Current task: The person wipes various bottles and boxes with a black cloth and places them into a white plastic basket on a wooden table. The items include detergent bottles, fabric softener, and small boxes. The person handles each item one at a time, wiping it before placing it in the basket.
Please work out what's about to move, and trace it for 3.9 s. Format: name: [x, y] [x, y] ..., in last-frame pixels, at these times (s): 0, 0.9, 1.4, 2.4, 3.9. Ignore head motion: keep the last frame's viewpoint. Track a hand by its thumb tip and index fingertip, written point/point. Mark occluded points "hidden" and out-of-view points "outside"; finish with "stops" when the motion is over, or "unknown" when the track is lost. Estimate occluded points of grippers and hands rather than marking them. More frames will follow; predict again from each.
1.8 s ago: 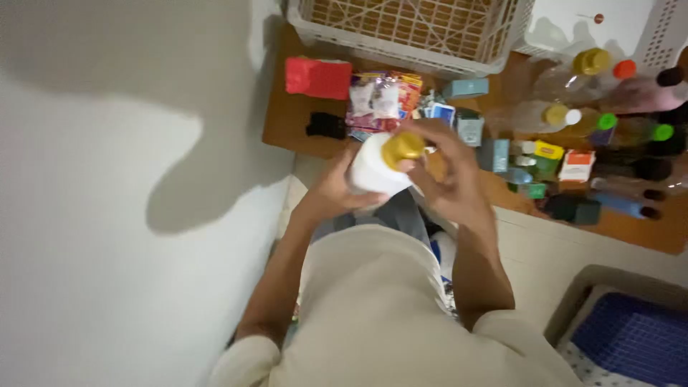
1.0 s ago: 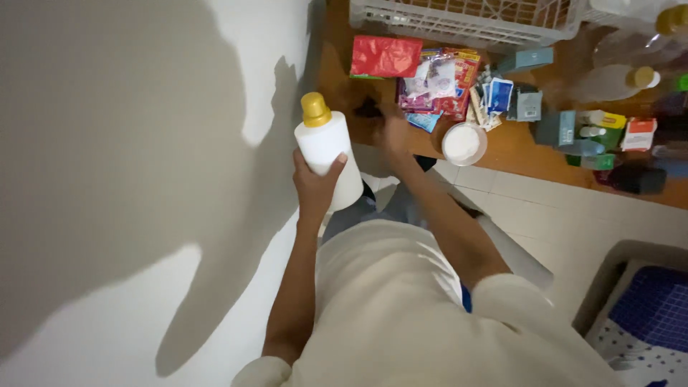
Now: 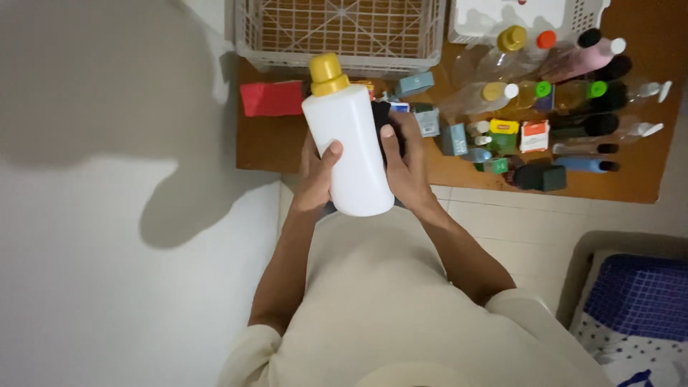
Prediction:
white bottle with gold cap: [348, 142] [349, 121] [327, 108] [304, 67] [343, 113]
black cloth: [387, 127] [378, 75] [362, 56] [361, 134] [353, 68]
left hand: [338, 145]/[334, 114] [360, 130]/[339, 95] [337, 121]/[316, 86] [328, 83]/[268, 61] [331, 97]/[341, 73]
right hand: [385, 128]/[384, 129] [378, 88]/[387, 56] [355, 58]/[352, 53] [382, 120]/[375, 107] [348, 105]/[357, 59]

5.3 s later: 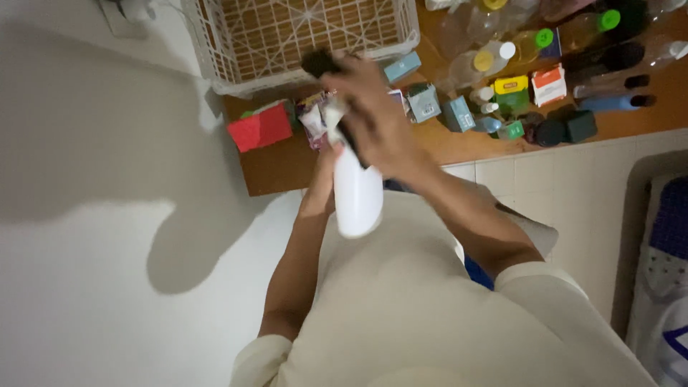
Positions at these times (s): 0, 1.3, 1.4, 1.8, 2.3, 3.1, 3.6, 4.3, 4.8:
white bottle with gold cap: [353, 172] [300, 110] [341, 136] [304, 142] [284, 132] [320, 11] outside outside outside
black cloth: [335, 95] [350, 99] [359, 74] [357, 147] [402, 116] [387, 105] stops
left hand: [340, 146]/[350, 139] [332, 126]/[309, 107] [356, 147]/[344, 122] [326, 143]/[300, 126] [310, 136]/[270, 124] [320, 9]/outside outside outside outside
right hand: [341, 102]/[335, 81] [357, 132]/[357, 100] [367, 106]/[367, 71] [364, 134]/[355, 125] [384, 127]/[391, 112] [296, 30]/outside outside outside outside

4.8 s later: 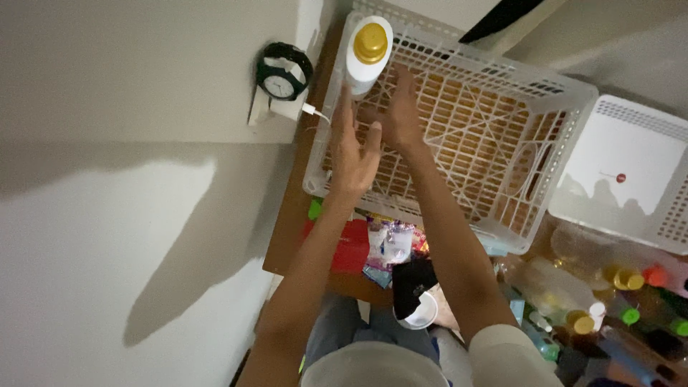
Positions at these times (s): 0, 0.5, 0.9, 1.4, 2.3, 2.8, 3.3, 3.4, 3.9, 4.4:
small white bottle: [338, 176] [338, 176] [335, 164] [338, 167] [445, 249] [492, 322] stops
left hand: [380, 123]/[345, 84] [358, 189]/[357, 174] [357, 185]/[352, 185] [361, 189]/[354, 190] [453, 291]/[464, 275] [510, 363]/[526, 348] [506, 338]/[518, 331] [500, 340]/[518, 329] [561, 329]/[580, 319] [592, 313]/[614, 300]
right hand: [361, 108]/[396, 62] [364, 176]/[357, 164] [364, 182]/[360, 173] [364, 186]/[361, 178] [469, 298]/[481, 286] [535, 369]/[548, 368] [526, 354]/[538, 345] [528, 356]/[541, 346] outside [666, 334]/outside

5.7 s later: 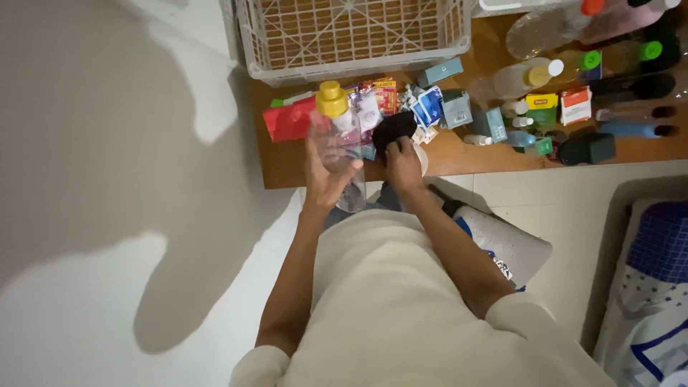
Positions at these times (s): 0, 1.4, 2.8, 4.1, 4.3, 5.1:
black cloth: [393, 131] [356, 78] [359, 91] [369, 70] [383, 71] [389, 156]
clear bottle with yellow cap: [341, 145] [359, 156] [359, 170] [366, 156] [364, 162] [310, 113]
left hand: [362, 162]/[314, 118] [349, 152]/[356, 111] [331, 152]/[392, 144] [352, 160]/[390, 130] [340, 149]/[394, 135] [335, 142]/[277, 107]
right hand: [386, 152]/[388, 148] [370, 107]/[367, 73] [353, 109]/[348, 75] [379, 92]/[375, 53] [369, 90]/[379, 78] [399, 172]/[392, 140]

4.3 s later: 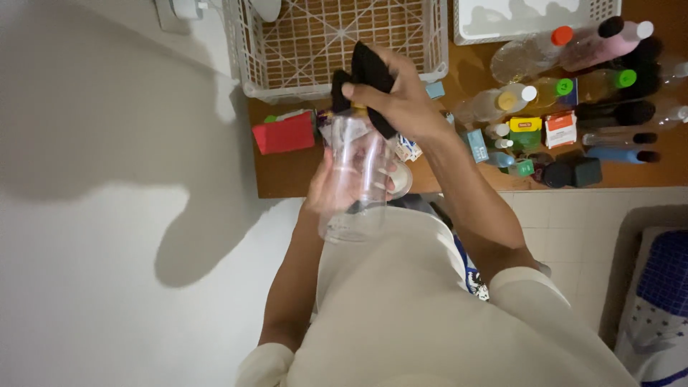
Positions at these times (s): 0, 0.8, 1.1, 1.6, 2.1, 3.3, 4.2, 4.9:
black cloth: [368, 84] [375, 163] [345, 76] [357, 164] [402, 145] [410, 158] stops
clear bottle with yellow cap: [356, 172] [303, 121] [342, 142] [313, 143] [328, 136] outside outside outside
left hand: [322, 149]/[374, 138] [314, 137]/[264, 108] [331, 145]/[333, 114] [313, 164]/[266, 124] [333, 145]/[292, 121] outside outside [431, 69]/[431, 50]
right hand: [347, 93]/[357, 84] [376, 169]/[373, 143] [352, 109]/[356, 67] [373, 145]/[358, 144] [402, 162]/[405, 144] outside outside [459, 71]/[468, 55]

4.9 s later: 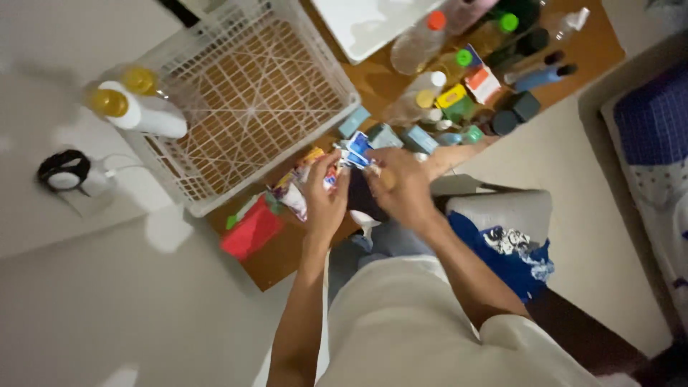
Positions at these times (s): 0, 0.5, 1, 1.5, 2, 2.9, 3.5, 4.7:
black cloth: [363, 196] [363, 196] [363, 196] [363, 196] [359, 195] [321, 210] [296, 196] [292, 198]
clear bottle with orange cap: [417, 44] [417, 44] [427, 68] [391, 148] [294, 239] [325, 233] [327, 246] [324, 239]
left hand: [342, 170]/[334, 153] [429, 111]/[421, 95] [417, 113]/[407, 97] [427, 204]/[367, 155] [319, 287]/[261, 264] [331, 311]/[284, 266] [309, 320]/[323, 261] [275, 316]/[323, 262]
right hand: [368, 174]/[368, 156] [485, 48]/[486, 26] [464, 54]/[463, 31] [433, 206]/[451, 178] [354, 237]/[353, 211] [312, 260]/[300, 229] [277, 272]/[272, 253] [284, 271]/[267, 231]

